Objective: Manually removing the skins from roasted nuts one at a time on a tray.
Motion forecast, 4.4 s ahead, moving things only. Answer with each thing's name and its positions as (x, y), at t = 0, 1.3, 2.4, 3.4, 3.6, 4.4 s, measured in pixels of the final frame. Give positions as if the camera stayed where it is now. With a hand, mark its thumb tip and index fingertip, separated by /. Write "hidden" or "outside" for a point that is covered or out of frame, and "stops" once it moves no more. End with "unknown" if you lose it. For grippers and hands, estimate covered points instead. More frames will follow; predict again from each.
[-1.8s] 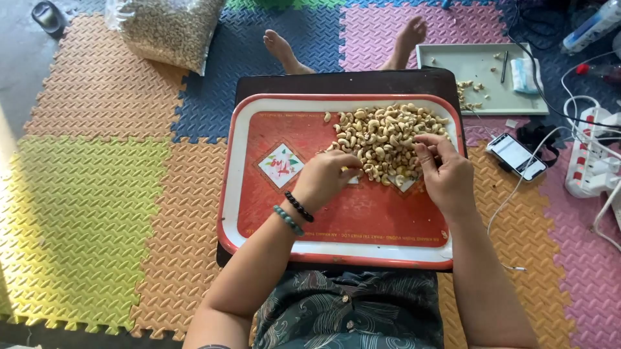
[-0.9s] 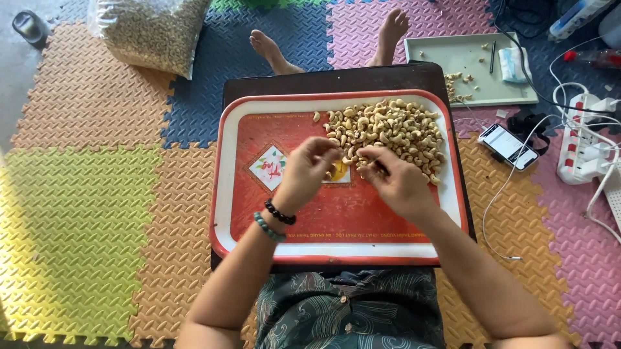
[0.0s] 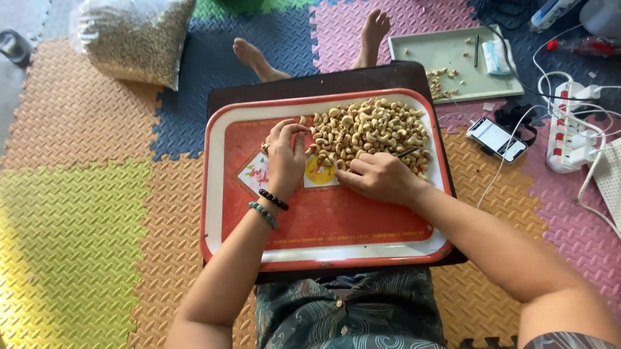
small dark peeling knife: (406, 153) (365, 178) (360, 181) stops
cashew nut: hidden (331, 162) (332, 169) (331, 175) (335, 172) (333, 167)
left hand: (302, 133)/(307, 130) (321, 164)/(327, 154) (329, 171)/(332, 162) stops
right hand: (344, 176)/(341, 172) (345, 169)/(337, 158) (338, 174)/(334, 160) (338, 175)/(334, 165) (339, 172)/(335, 165) (341, 174)/(337, 160)

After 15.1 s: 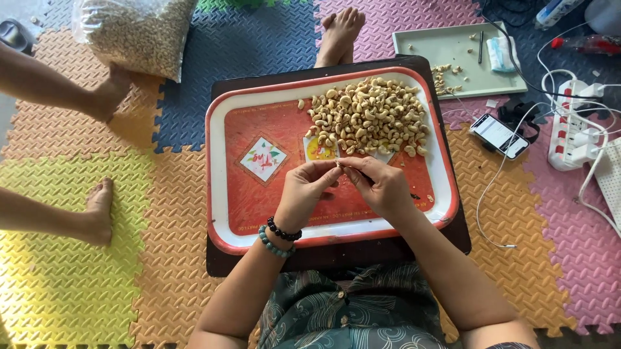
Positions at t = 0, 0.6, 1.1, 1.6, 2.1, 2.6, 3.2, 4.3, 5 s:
small dark peeling knife: (368, 178) (370, 175) (368, 178) (386, 166) (382, 165) (374, 172) (375, 177) (367, 179) (368, 179)
cashew nut: (339, 166) (342, 166) (338, 168) (294, 162) (252, 156) stops
cashew nut: hidden hidden hidden hidden hidden (343, 156) (343, 160) (337, 167) (337, 168)
left hand: (338, 169)/(336, 163) (339, 170)/(338, 164) (343, 171)/(339, 165) (268, 153)/(268, 144) (330, 146)/(329, 143) (343, 159)/(342, 149) (341, 165)/(340, 157) (338, 173)/(334, 167) (338, 174)/(333, 168)
right hand: (346, 170)/(340, 161) (347, 165)/(343, 158) (347, 171)/(342, 162) (369, 152)/(365, 146) (366, 154)/(363, 145) (349, 162)/(346, 151) (352, 163)/(346, 156) (344, 171)/(340, 163) (345, 171)/(340, 163)

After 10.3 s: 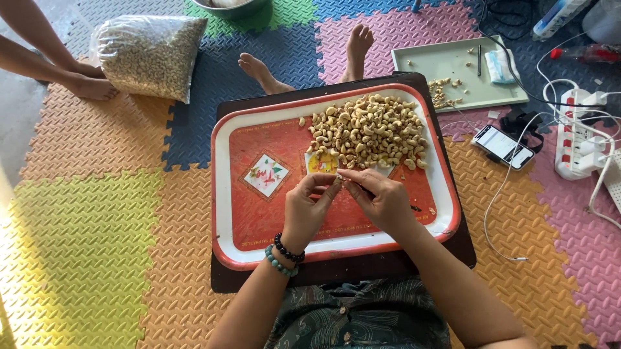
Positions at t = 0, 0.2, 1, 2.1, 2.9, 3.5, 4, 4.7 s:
cashew nut: (340, 177) (340, 180) hidden (239, 162) stops
left hand: (338, 186)/(336, 180) (339, 186)/(338, 182) (290, 169)/(284, 158) (325, 175)/(326, 166) (328, 178)/(333, 172) stops
right hand: (346, 181)/(339, 172) (345, 181)/(341, 176) (351, 177)/(346, 172) (346, 175)/(341, 160) (340, 184)/(334, 173) stops

